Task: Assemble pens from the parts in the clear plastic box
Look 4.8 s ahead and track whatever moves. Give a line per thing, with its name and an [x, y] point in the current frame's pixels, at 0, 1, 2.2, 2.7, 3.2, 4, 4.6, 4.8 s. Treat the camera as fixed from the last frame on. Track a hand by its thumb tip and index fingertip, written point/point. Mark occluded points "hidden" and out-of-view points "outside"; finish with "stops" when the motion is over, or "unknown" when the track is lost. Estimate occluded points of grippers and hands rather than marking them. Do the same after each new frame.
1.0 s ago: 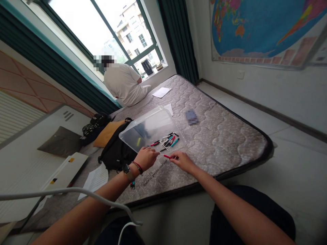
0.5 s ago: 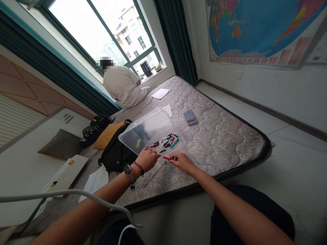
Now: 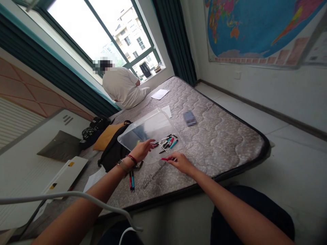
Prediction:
red pen barrel: [166, 159] [165, 157] [167, 164] [171, 159] [171, 161] [149, 173] [139, 177] [136, 179]
left hand: [153, 144]/[157, 142] [158, 145]/[159, 144] [146, 201]/[151, 200] unknown
right hand: [168, 162]/[166, 160] [166, 160]/[165, 158] [166, 166]/[165, 165] [169, 163]/[173, 160] [166, 165]/[172, 162] [152, 176]/[153, 173] [146, 187]/[146, 180] [153, 178]/[155, 175]

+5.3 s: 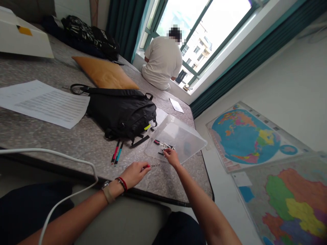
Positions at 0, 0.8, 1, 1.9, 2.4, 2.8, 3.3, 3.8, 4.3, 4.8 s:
red pen barrel: [147, 166] [143, 164] [141, 163] [140, 168] [138, 166] [139, 164] [140, 164] [140, 165] [140, 163] [141, 166]
black pen grip: hidden hidden hidden [159, 158] [165, 169] hidden hidden hidden hidden hidden
left hand: [151, 168]/[149, 172] [148, 165]/[146, 169] [146, 164]/[145, 168] [146, 170]/[144, 172] [142, 167]/[141, 170] [143, 165]/[142, 169] [144, 165]/[142, 169] [143, 165]/[141, 169] [144, 164]/[142, 168] [145, 167]/[143, 170]
right hand: [164, 151]/[163, 152] [158, 145]/[157, 144] [158, 146]/[158, 141] [157, 161]/[159, 159] [166, 162]/[166, 163] [169, 146]/[168, 145] [166, 145]/[167, 147] [167, 146]/[167, 147] [166, 145]/[166, 145] [153, 159]/[152, 158]

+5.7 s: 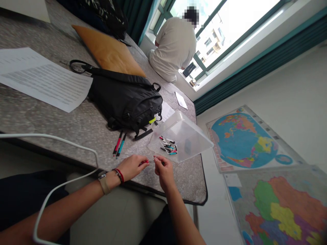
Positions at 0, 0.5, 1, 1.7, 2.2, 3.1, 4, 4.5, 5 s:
black pen grip: hidden [163, 158] [158, 157] [158, 158] [155, 160] [153, 159] [153, 159] [157, 159] [159, 163]
right hand: [155, 159]/[154, 156] [168, 154]/[167, 149] [163, 152]/[162, 149] [163, 154]/[163, 149] [159, 155]/[159, 149] [156, 160]/[154, 151] [156, 161]/[156, 154] [155, 160]/[158, 158] [156, 160]/[156, 160]

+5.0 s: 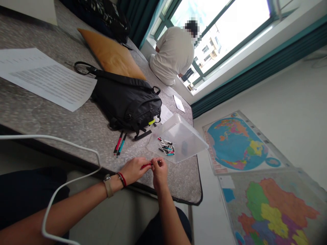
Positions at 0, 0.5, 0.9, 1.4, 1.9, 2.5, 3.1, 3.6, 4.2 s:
black pen grip: [158, 162] [154, 163] [153, 162] [155, 162] [156, 162] [154, 163] [152, 164] [156, 166] [151, 159]
right hand: [155, 159]/[155, 159] [158, 160]/[158, 160] [157, 161]/[156, 158] [155, 161]/[156, 162] [155, 160]/[156, 161] [156, 161]/[156, 160] [155, 162]/[154, 161] [155, 166]/[155, 166] [173, 148]/[174, 149]

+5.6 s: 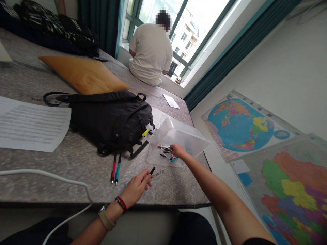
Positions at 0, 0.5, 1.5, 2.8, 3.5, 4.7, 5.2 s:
red pen barrel: [148, 177] [148, 178] [148, 177] [148, 179] [146, 179] [148, 183] [151, 184]
black pen grip: [152, 171] [153, 172] [152, 172] [154, 174] [155, 175] [155, 184] [158, 183]
silver pen tip: hidden hidden hidden [160, 170] [160, 172] [160, 185] [163, 182]
left hand: [152, 174]/[153, 179] [152, 176]/[153, 180] [150, 176]/[153, 179] [151, 179]/[154, 179] [151, 179]/[153, 178] [150, 183]/[151, 184] [154, 185]/[155, 186]
right hand: [172, 152]/[170, 151] [168, 153]/[165, 152] [172, 153]/[170, 153] [161, 170]/[160, 171] [159, 170]/[162, 175] [159, 181]/[163, 194] [162, 180]/[165, 190]

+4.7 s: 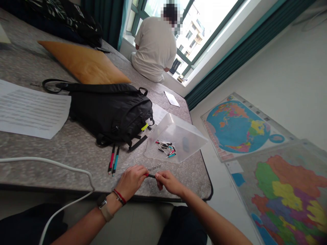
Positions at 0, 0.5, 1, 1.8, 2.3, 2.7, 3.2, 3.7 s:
red pen barrel: [145, 175] [148, 177] [150, 178] [150, 177] [146, 172] [144, 175] [139, 177] [138, 176]
black pen grip: [152, 176] [154, 175] [157, 179] [154, 185] [155, 186] [146, 182] [138, 188] [135, 188]
silver pen tip: [157, 178] [160, 175] [162, 180] [157, 190] [161, 193] [149, 188] [137, 196] [133, 197]
left hand: [147, 175]/[148, 177] [151, 177]/[152, 179] [152, 181]/[154, 180] [150, 177]/[151, 172] [138, 166]/[141, 162] [141, 168]/[141, 166] [142, 168]/[141, 167] [143, 166]/[142, 167]
right hand: [156, 174]/[160, 186] [159, 173]/[162, 182] [161, 175]/[163, 187] [159, 183]/[153, 189] [162, 183]/[159, 184] [168, 169]/[166, 170] [172, 145]/[172, 145] [173, 146]/[172, 146]

